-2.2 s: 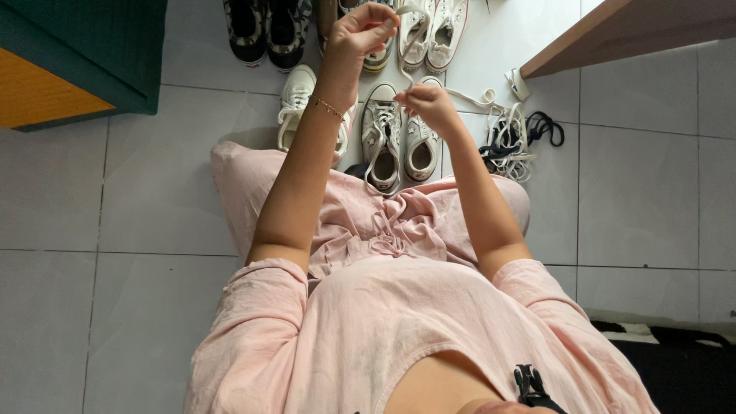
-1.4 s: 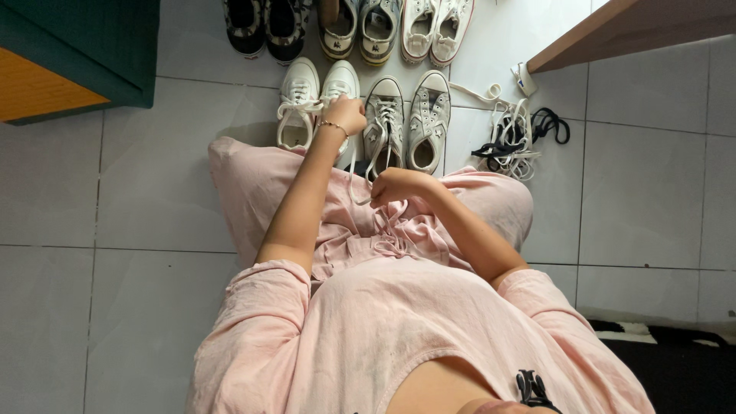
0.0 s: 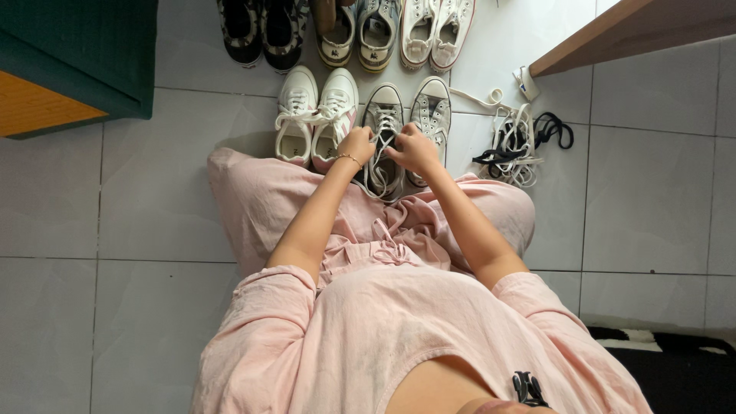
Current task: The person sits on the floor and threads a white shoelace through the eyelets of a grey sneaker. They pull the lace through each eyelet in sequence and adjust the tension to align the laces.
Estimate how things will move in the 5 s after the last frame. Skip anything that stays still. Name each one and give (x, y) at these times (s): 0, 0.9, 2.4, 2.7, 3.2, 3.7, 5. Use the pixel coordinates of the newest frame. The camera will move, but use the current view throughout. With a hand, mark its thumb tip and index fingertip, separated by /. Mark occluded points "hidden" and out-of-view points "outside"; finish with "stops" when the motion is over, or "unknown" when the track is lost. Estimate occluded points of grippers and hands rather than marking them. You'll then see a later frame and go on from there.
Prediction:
left hand: (369, 143)/(370, 136) (367, 141)/(365, 138) (382, 129)/(380, 127) (394, 116)/(393, 117) (382, 129)/(387, 123) (382, 148)/(383, 128) (389, 144)/(397, 129)
right hand: (392, 151)/(398, 148) (392, 168)/(393, 165) (393, 132)/(395, 128) (395, 118)/(391, 116) (397, 125)/(396, 124) (389, 141)/(389, 129) (408, 138)/(402, 132)

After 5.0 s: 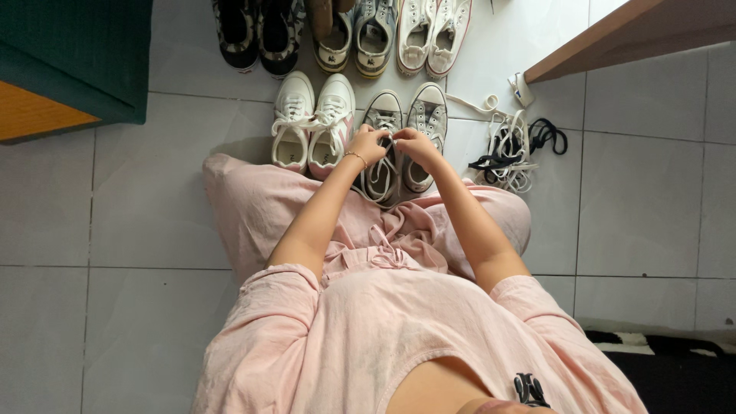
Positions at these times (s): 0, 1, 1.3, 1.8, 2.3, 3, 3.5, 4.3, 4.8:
white shoelace: (384, 147) (388, 141) (388, 139) (388, 139) (386, 142) (383, 145) (387, 125) (388, 111) (395, 106)
left hand: (379, 150)/(387, 135) (385, 146)/(387, 134) (382, 142)/(385, 132) (383, 140)/(384, 134) (382, 143)/(382, 140) (372, 132)/(372, 130) (389, 92)/(390, 88) (382, 140)/(387, 137) (395, 122)/(392, 115)
right hand: (398, 144)/(393, 138) (392, 149)/(393, 143) (390, 145)/(392, 139) (394, 149)/(393, 142) (391, 144)/(395, 139) (413, 139)/(413, 136) (430, 113)/(427, 110) (394, 127)/(399, 114) (411, 127)/(412, 117)

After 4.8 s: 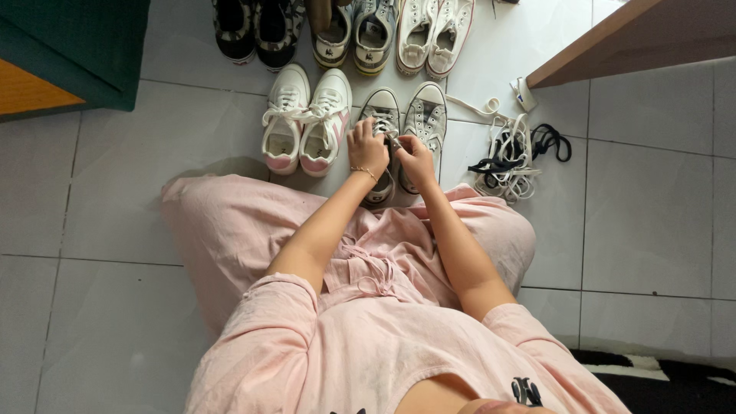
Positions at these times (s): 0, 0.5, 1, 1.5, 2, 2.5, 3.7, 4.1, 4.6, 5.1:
left hand: (383, 144)/(381, 137) (386, 143)/(386, 140) (386, 146)/(387, 144) (386, 147)/(387, 143) (382, 142)/(379, 142) (385, 148)/(383, 142) (372, 163)/(372, 160) (373, 161)/(377, 159) (374, 151)/(378, 149) (377, 147)/(377, 140)
right hand: (399, 149)/(401, 139) (398, 143)/(396, 136) (394, 137)/(398, 136) (392, 152)/(395, 139) (396, 146)/(396, 140) (392, 150)/(394, 143) (383, 167)/(386, 161) (391, 169)/(393, 166) (402, 135)/(401, 141) (387, 174)/(385, 155)

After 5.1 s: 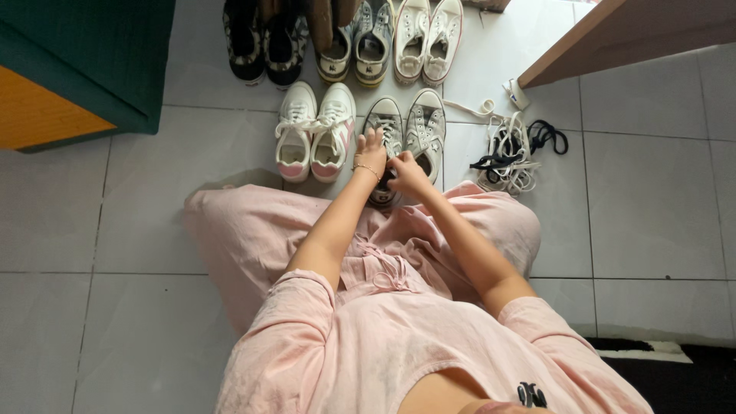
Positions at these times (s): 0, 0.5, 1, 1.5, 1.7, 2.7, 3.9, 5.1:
white shoelace: (390, 138) (384, 139) (379, 143) (370, 137) (376, 129) (383, 119) (375, 147) (385, 152)
left hand: (380, 156)/(379, 149) (373, 163)/(377, 159) (380, 116)/(373, 113) (355, 77)/(364, 72) (365, 77)/(370, 74) (376, 74)/(385, 72) (318, 73)/(331, 74) (371, 151)/(365, 152)
right hand: (392, 183)/(388, 164) (386, 161)/(388, 162) (385, 164)/(382, 142) (379, 163)/(379, 152) (377, 157)/(377, 152) (405, 138)/(400, 134) (389, 137)/(389, 125) (422, 160)/(427, 167)

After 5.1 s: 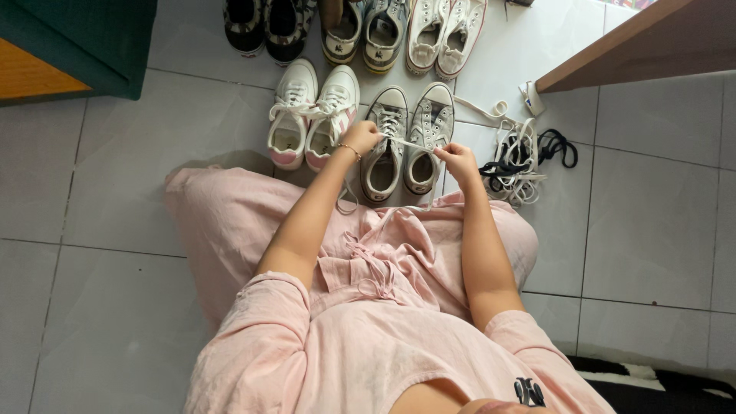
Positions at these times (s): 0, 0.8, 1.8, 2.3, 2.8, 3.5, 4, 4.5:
white shoelace: (397, 138) (384, 138) stops
left hand: (383, 136)/(377, 136) (369, 124)/(372, 130) (343, 110)/(350, 113) (323, 109)/(328, 112) (389, 118)/(388, 128) (374, 143)/(370, 144) (375, 140)/(371, 142) (381, 158)/(378, 147)
right hand: (435, 149)/(439, 157) (378, 150)/(381, 143) (400, 156)/(400, 153) (415, 156)/(416, 154) (386, 136)/(387, 133) (394, 154)/(392, 148) stops

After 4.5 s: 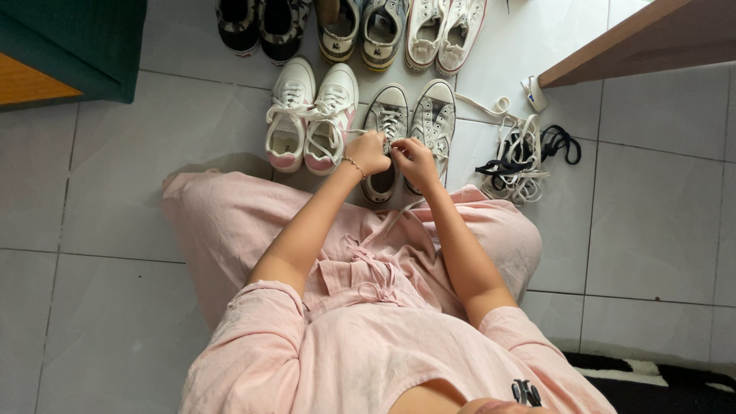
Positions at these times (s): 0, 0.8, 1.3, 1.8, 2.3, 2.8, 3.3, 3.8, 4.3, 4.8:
white shoelace: (388, 133) (382, 132) (390, 132) (416, 118) (407, 126) (386, 124) (390, 123) (405, 133) (390, 125) (390, 128)
left hand: (384, 157)/(381, 146) (379, 150)/(377, 141) (384, 148)/(379, 138) (384, 144)/(377, 133) (362, 115)/(367, 115) (373, 126)/(375, 118) (383, 150)/(381, 121) (382, 150)/(380, 122) (385, 152)/(376, 122) (384, 147)/(375, 125)
right hand: (393, 150)/(394, 144) (384, 146)/(385, 143) (407, 125)/(410, 124) (510, 85)/(511, 90) (474, 136)/(474, 136) (394, 134)/(391, 126) (405, 132)/(404, 129) (451, 148)/(451, 146) (398, 132)/(400, 127) (401, 147)/(403, 147)

